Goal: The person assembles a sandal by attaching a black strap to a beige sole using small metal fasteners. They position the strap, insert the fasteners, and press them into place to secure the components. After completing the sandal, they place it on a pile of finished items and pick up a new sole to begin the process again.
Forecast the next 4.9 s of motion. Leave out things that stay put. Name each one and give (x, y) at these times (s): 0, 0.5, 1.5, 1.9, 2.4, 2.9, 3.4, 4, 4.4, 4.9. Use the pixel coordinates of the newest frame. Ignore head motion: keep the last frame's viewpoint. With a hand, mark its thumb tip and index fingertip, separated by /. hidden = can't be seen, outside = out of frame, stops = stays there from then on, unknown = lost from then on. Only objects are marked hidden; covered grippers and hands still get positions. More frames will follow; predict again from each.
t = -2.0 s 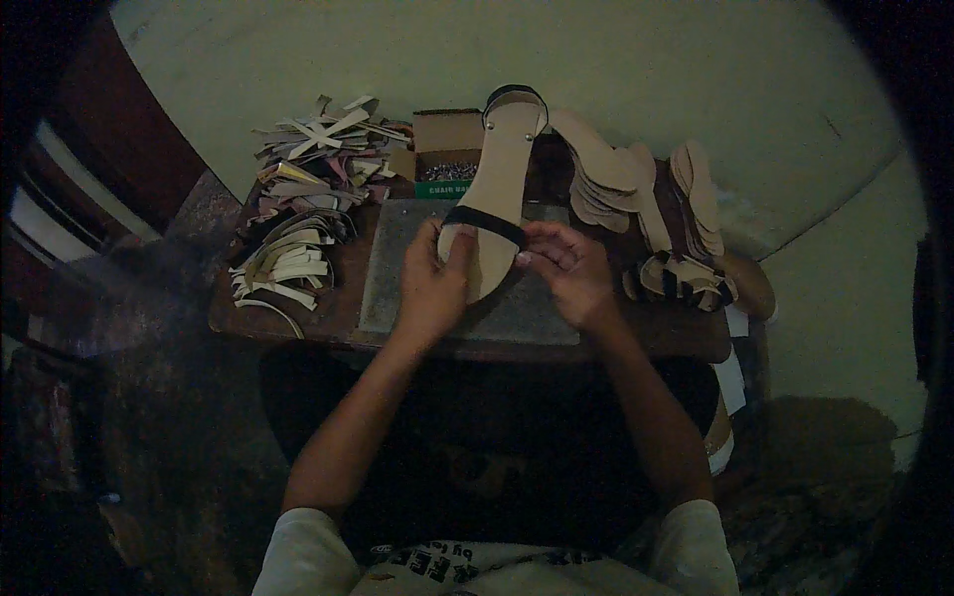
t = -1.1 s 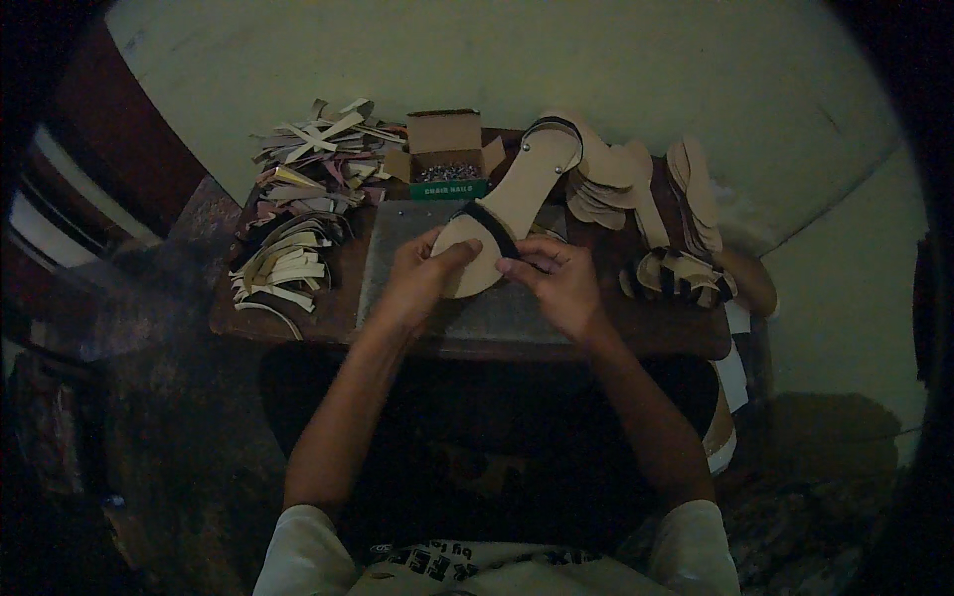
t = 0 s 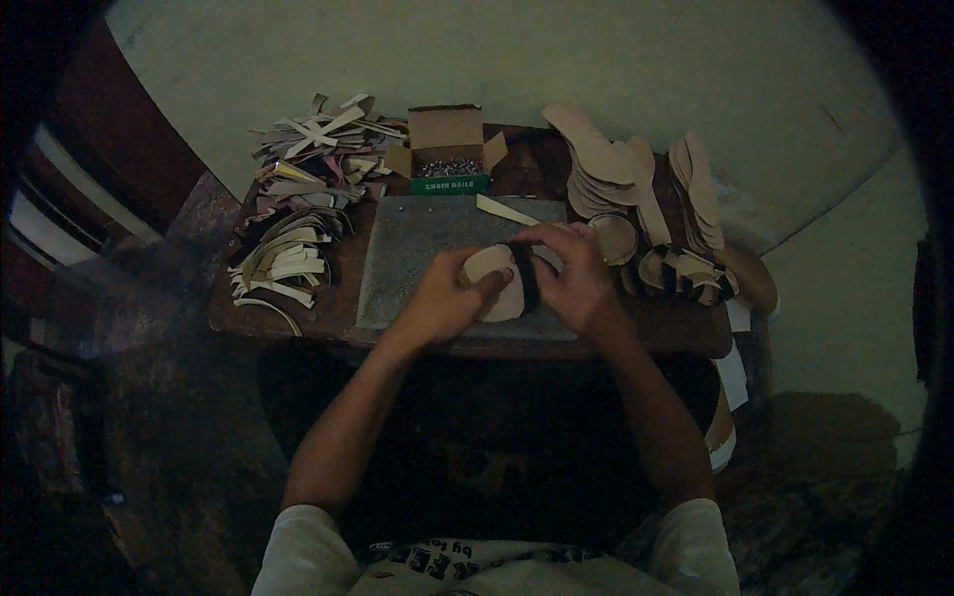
beige sandal sole with black straps: (540, 268) (482, 199) (492, 221) (484, 214) (479, 211) (490, 218) (525, 246) (534, 251) (536, 259) (540, 261)
left hand: (510, 275)/(505, 270) (445, 224)/(442, 224) (466, 235)/(457, 238) (456, 233)/(442, 232) (447, 229)/(442, 231) (456, 236)/(445, 236) (493, 261)/(478, 258) (505, 268)/(494, 261) (510, 270)/(504, 266) (515, 272)/(506, 266)
right hand: (534, 261)/(521, 239) (548, 234)/(541, 211) (516, 285)/(521, 270) (516, 282)/(510, 265) (513, 273)/(508, 267) (526, 269)/(524, 266) (541, 250)/(547, 245) (534, 262)/(528, 243) (540, 264)/(535, 251) (534, 259)/(528, 241)

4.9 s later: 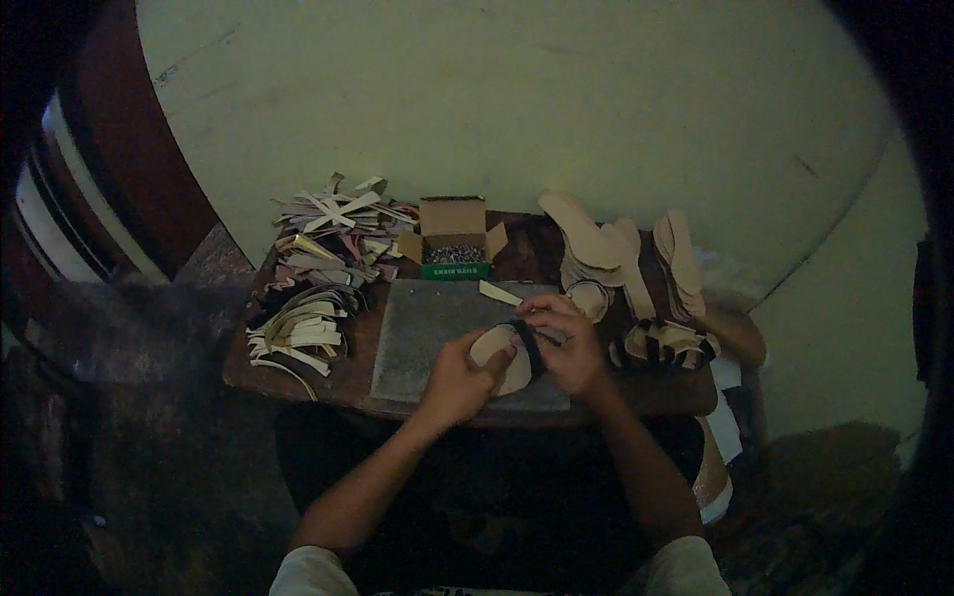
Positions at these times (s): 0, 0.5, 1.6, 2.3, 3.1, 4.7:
beige sandal sole with black straps: (537, 341) (537, 342) (532, 350) (532, 342) (383, 241) (487, 291)
left hand: (514, 351)/(507, 345) (506, 354)/(503, 345) (504, 364)/(500, 345) (508, 358)/(501, 344) (360, 272)/(362, 271) (476, 325)/(478, 319)
right hand: (531, 340)/(526, 324) (530, 338)/(527, 325) (530, 342)/(517, 329) (532, 340)/(511, 327) (471, 250)/(465, 242) (524, 328)/(523, 318)

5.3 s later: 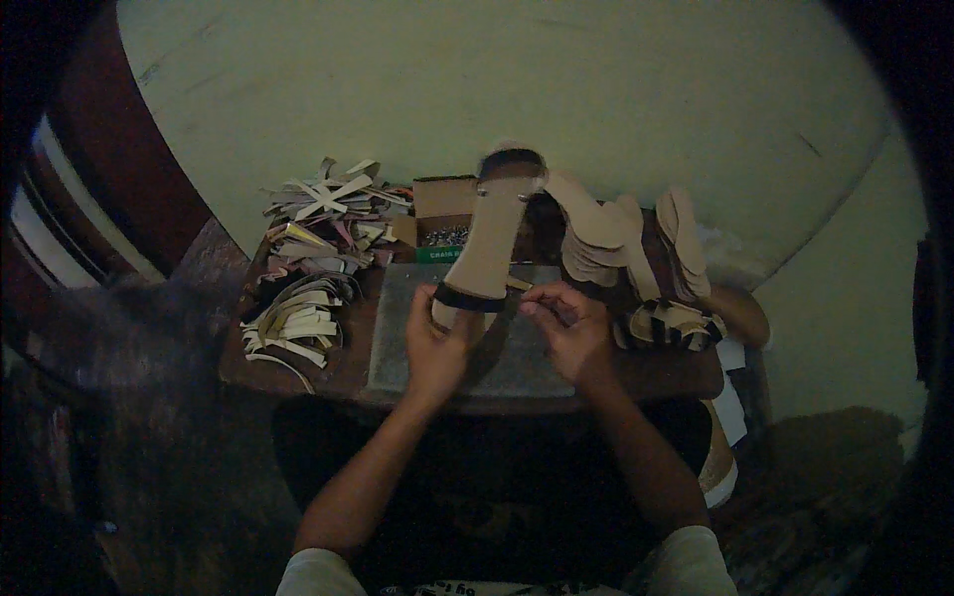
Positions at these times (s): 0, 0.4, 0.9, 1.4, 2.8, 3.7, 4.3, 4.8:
beige sandal sole with black straps: (489, 243) (523, 269) (514, 285) (494, 250) (502, 346) (495, 378) (493, 388) (489, 386)
left hand: (470, 302)/(458, 295) (483, 312)/(472, 305) (479, 313)/(473, 301) (472, 301)/(459, 289) (504, 352)/(507, 324) (506, 354)/(507, 334) (506, 359)/(505, 346) (507, 356)/(508, 351)
right hand: (527, 308)/(527, 295) (524, 316)/(519, 301) (515, 335)/(509, 323) (528, 309)/(523, 298) (527, 343)/(524, 330) (525, 333)/(522, 324) (528, 337)/(525, 333) (533, 336)/(528, 334)

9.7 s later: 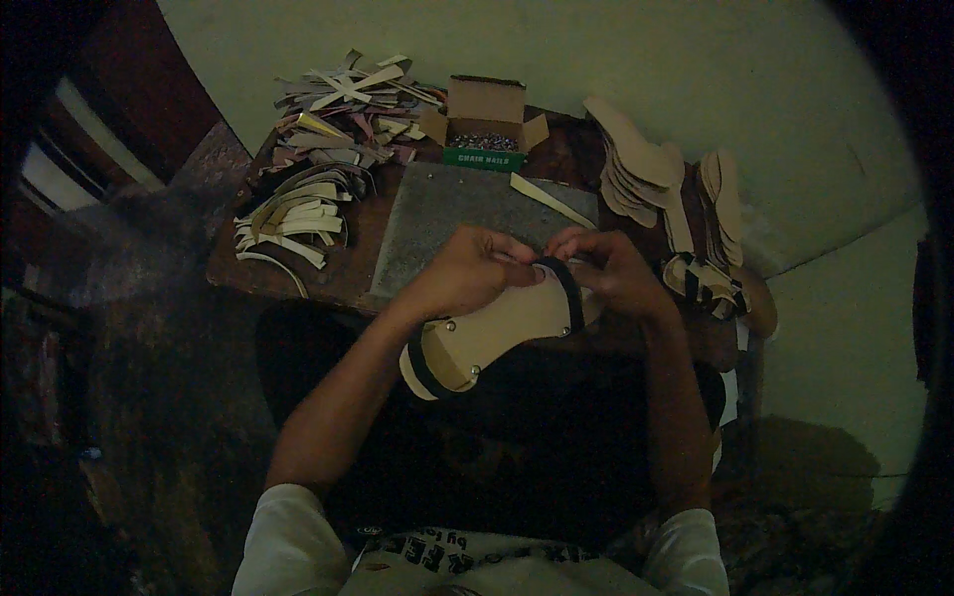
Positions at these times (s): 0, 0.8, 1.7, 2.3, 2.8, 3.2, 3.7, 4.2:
beige sandal sole with black straps: (496, 322) (496, 316) (534, 273) (537, 283) (546, 284) (558, 282) (559, 268) (535, 200)
left hand: (539, 280)/(529, 271) (542, 271)/(536, 263) (530, 255)/(541, 246) (544, 260)/(549, 257) (546, 264)/(551, 261) (542, 266)/(547, 270) (548, 264)/(548, 265) (541, 256)/(562, 246)
right hand: (570, 274)/(562, 267) (564, 268)/(563, 255) (571, 257)/(571, 234) (588, 254)/(585, 244) (591, 260)/(588, 251) (591, 260)/(589, 254) (583, 255)/(596, 243) (610, 242)/(615, 220)

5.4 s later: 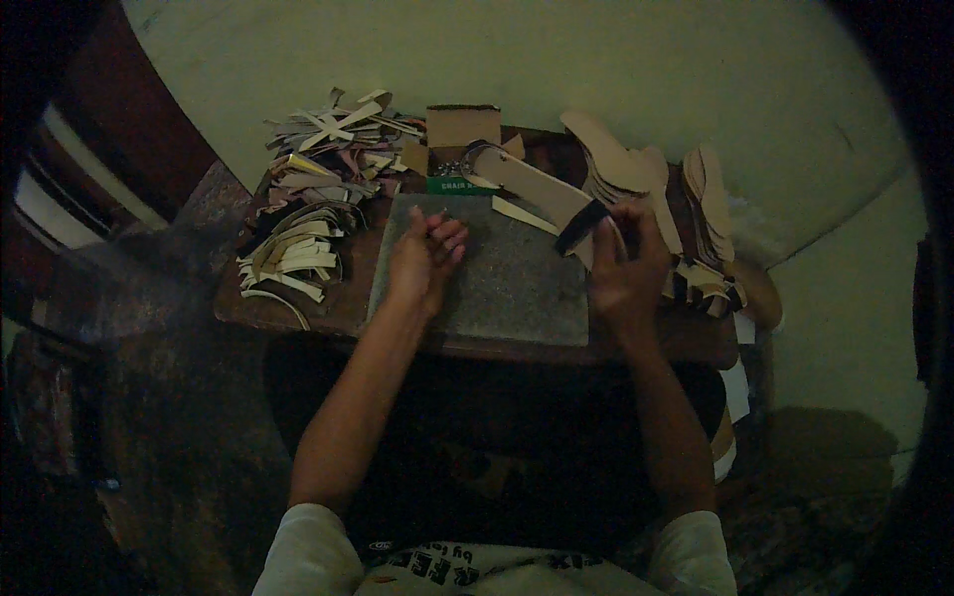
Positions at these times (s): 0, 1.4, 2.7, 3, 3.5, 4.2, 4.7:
beige sandal sole with black straps: (544, 195) (497, 273) (501, 282) (512, 285) (507, 280) (516, 306) (518, 311)
black strap with cream underside: (529, 219) (529, 219) (561, 215) (531, 228) (531, 231) (537, 236) (553, 249)
left hand: (413, 213)/(441, 220) (486, 241)/(486, 233) (489, 251)/(485, 253) (501, 258)/(482, 228) (496, 256)/(482, 193) (510, 279)/(517, 244) (519, 293)/(533, 257)
right hand: (601, 222)/(613, 211) (554, 240)/(563, 208) (576, 235)/(579, 223) (554, 249)/(554, 227) (554, 257)/(556, 235) (558, 250)/(555, 231) (574, 252)/(572, 238)

